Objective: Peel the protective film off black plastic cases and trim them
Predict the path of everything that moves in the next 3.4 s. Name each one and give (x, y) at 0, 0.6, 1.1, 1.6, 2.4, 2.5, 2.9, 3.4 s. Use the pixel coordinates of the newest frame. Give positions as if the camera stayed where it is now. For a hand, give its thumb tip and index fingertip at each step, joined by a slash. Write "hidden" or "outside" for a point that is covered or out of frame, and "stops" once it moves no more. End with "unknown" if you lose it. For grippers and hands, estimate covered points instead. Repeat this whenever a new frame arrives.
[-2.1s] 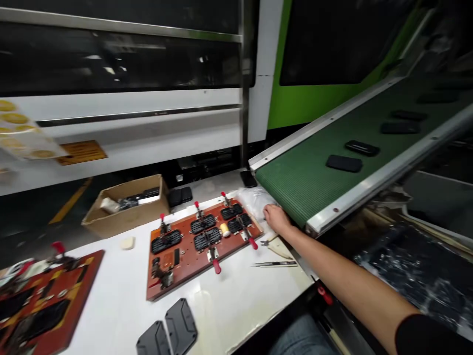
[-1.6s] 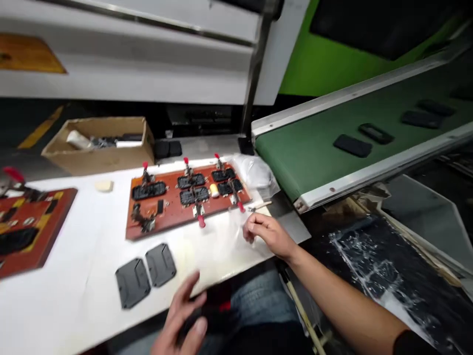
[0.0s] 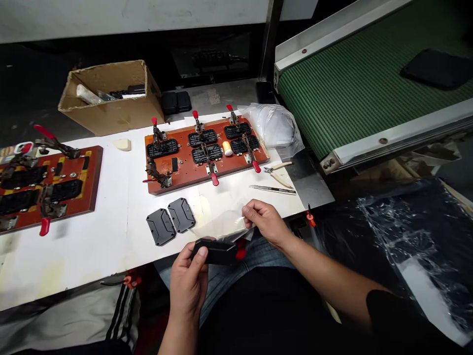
black plastic case: (215, 251) (210, 252) (210, 259) (208, 260) (221, 266) (221, 266) (220, 264) (207, 280)
clear plastic film sleeve: (225, 226) (218, 219) (215, 227) (214, 229) (218, 244) (220, 245) (210, 238) (213, 256)
left hand: (206, 247)/(207, 242) (201, 250)/(199, 243) (200, 256)/(198, 249) (197, 257)/(194, 249) (214, 266)/(213, 247) (213, 265)/(211, 247) (214, 264)/(215, 249) (2, 302)/(28, 281)
right hand: (243, 208)/(246, 218) (239, 219)/(235, 210) (236, 219)/(238, 224) (236, 219)/(237, 221) (224, 243)/(223, 244) (224, 243)/(225, 243) (226, 236)/(230, 239) unknown

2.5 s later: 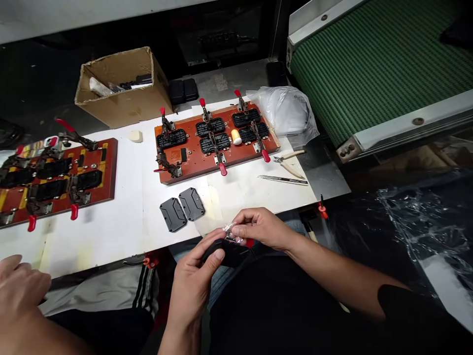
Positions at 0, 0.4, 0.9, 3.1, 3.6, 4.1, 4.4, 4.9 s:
black plastic case: (229, 252) (228, 251) (215, 265) hidden (224, 261) (227, 236) (217, 222) (215, 225)
clear plastic film sleeve: (228, 233) (218, 226) (221, 243) (229, 195) (226, 203) (221, 208) (219, 201) (211, 205)
left hand: (221, 251)/(219, 235) (222, 251)/(223, 237) (36, 273)/(57, 257) unknown

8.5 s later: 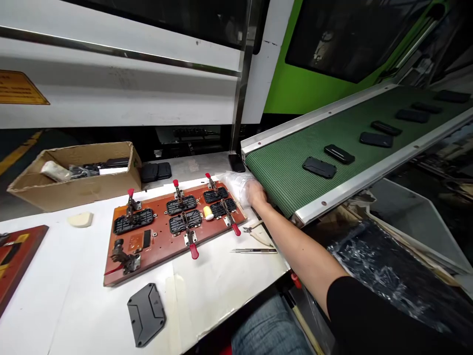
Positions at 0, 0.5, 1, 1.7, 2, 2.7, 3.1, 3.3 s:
black plastic case: hidden hidden (238, 340) (207, 327) (200, 334) (188, 329) (193, 333) (184, 325)
clear plastic film sleeve: hidden hidden (237, 266) (207, 298) (200, 309) (199, 310) (199, 298) (192, 305)
right hand: (242, 190)/(245, 188) (242, 188)/(244, 185) (252, 246)/(248, 249) (230, 289)/(228, 293) (219, 320)/(216, 327) (218, 307)/(221, 305) (221, 300)/(210, 306) (220, 324)/(203, 333)

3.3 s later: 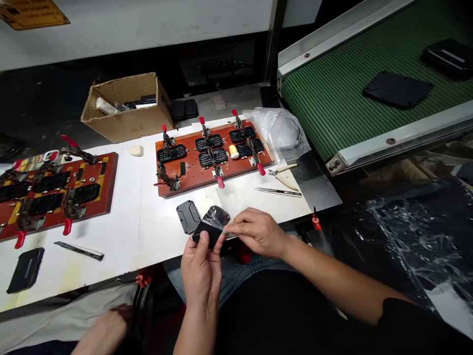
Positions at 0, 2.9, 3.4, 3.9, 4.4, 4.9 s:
black plastic case: (188, 216) hidden hidden (211, 234) (225, 234) (218, 246)
clear plastic film sleeve: hidden hidden (276, 134) (242, 204) (221, 219) (222, 231)
right hand: (236, 231)/(221, 232) (274, 154)/(278, 142) (285, 136)/(282, 140) (271, 189)/(269, 196) (246, 219)/(244, 216) (250, 216)/(246, 217)

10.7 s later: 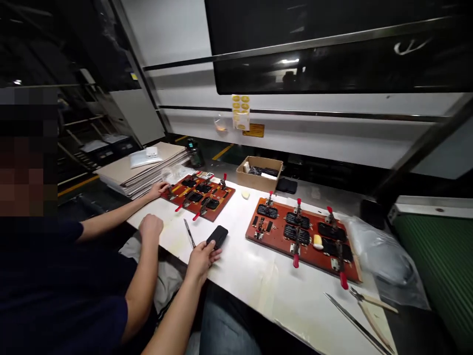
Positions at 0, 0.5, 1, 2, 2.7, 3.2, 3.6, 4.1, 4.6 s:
black plastic case: hidden (281, 282) (238, 214) (263, 220) stops
black plastic case with a slot: (217, 237) (234, 236) hidden hidden hidden hidden hidden hidden hidden
black plastic case: (296, 235) (296, 235) (296, 235) (296, 235) (296, 235) (294, 232) (250, 275) (284, 302) (280, 291)
cream-handled cutting pliers: (370, 309) (370, 309) (370, 309) (370, 309) (370, 309) (370, 309) (370, 309) (370, 309) (343, 310)
red-handled toggle clamp: (296, 255) (296, 255) (296, 255) (296, 255) (295, 247) (297, 242) stops
left hand: (214, 239)/(210, 240) (277, 278)/(271, 259) (238, 215)/(235, 212) (259, 214)/(253, 216) (259, 240)/(252, 252) (253, 241)/(247, 252) (247, 255)/(248, 241) (293, 295)/(294, 283) (294, 299)/(282, 260)

